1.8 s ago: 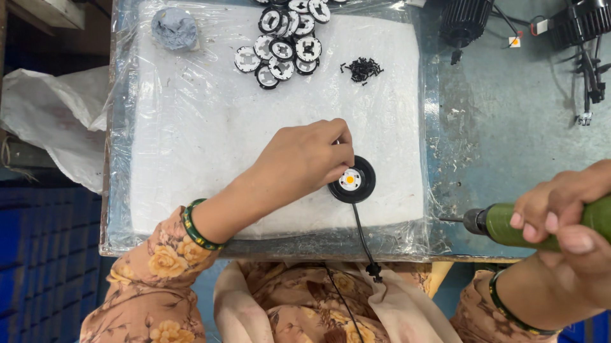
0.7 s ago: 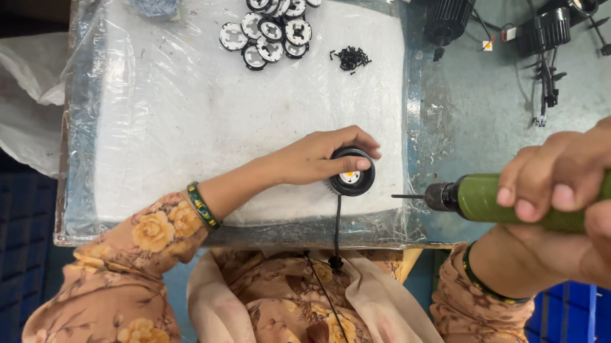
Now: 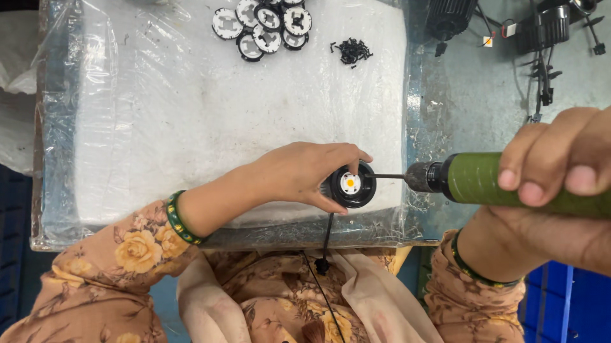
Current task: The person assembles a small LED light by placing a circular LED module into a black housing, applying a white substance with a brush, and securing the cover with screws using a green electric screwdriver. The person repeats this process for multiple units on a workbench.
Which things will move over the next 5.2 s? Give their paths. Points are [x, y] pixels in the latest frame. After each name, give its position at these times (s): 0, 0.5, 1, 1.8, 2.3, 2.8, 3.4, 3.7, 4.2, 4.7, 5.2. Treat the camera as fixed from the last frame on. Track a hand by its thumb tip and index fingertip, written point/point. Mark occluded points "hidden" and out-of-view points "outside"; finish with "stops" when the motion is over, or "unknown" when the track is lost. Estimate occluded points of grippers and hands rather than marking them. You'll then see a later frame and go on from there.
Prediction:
black round LED housing with cable: [351, 184] [354, 185] [355, 185] [350, 183] [350, 183] [350, 183] [350, 183] [350, 183] [359, 184] [368, 187] [368, 186]
green electric screwdriver: [496, 179] [496, 179] [485, 176] [530, 194] [549, 230] [529, 219] [539, 225] [544, 229] [513, 202] [533, 189] [529, 191]
left hand: [341, 216]/[365, 160] [343, 218]/[371, 156] [348, 212]/[360, 173] [339, 129]/[337, 101] [334, 42]/[328, 38] [330, 175]/[328, 169] [331, 169]/[329, 163] [334, 166]/[335, 145] [355, 219]/[383, 162] [348, 211]/[390, 177] [349, 211]/[391, 177]
right hand: outside/[590, 198] outside/[582, 179] [558, 173]/[547, 179] [596, 199]/[583, 208] [567, 214]/[590, 194] [525, 218]/[558, 199] [518, 214]/[556, 197] [534, 211]/[574, 192] outside/[598, 218] [590, 215]/[595, 223] outside/[607, 217]

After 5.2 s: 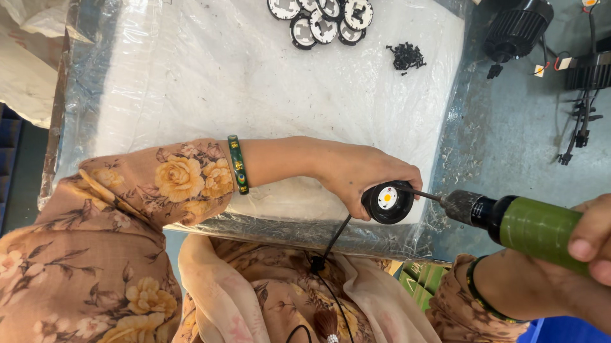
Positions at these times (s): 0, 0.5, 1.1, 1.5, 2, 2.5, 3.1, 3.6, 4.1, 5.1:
black round LED housing with cable: [389, 201] [390, 201] [391, 201] [391, 202] [382, 200] [383, 202] [384, 204] [388, 210] [379, 203] [382, 216]
green electric screwdriver: [539, 231] [539, 225] [532, 207] [517, 203] [566, 262] [541, 253] [534, 248] [518, 257] [570, 302] [529, 300]
left hand: [363, 221]/[413, 196] [365, 220]/[413, 196] [367, 224]/[415, 197] [374, 225]/[413, 184] [368, 228]/[407, 186] [371, 230]/[406, 191] [372, 230]/[407, 194] [372, 229]/[408, 198] [349, 223]/[404, 192] [366, 239]/[402, 203]
right hand: outside outside/[597, 253] [565, 227]/[596, 242] [568, 234]/[608, 241] outside outside outside outside outside outside

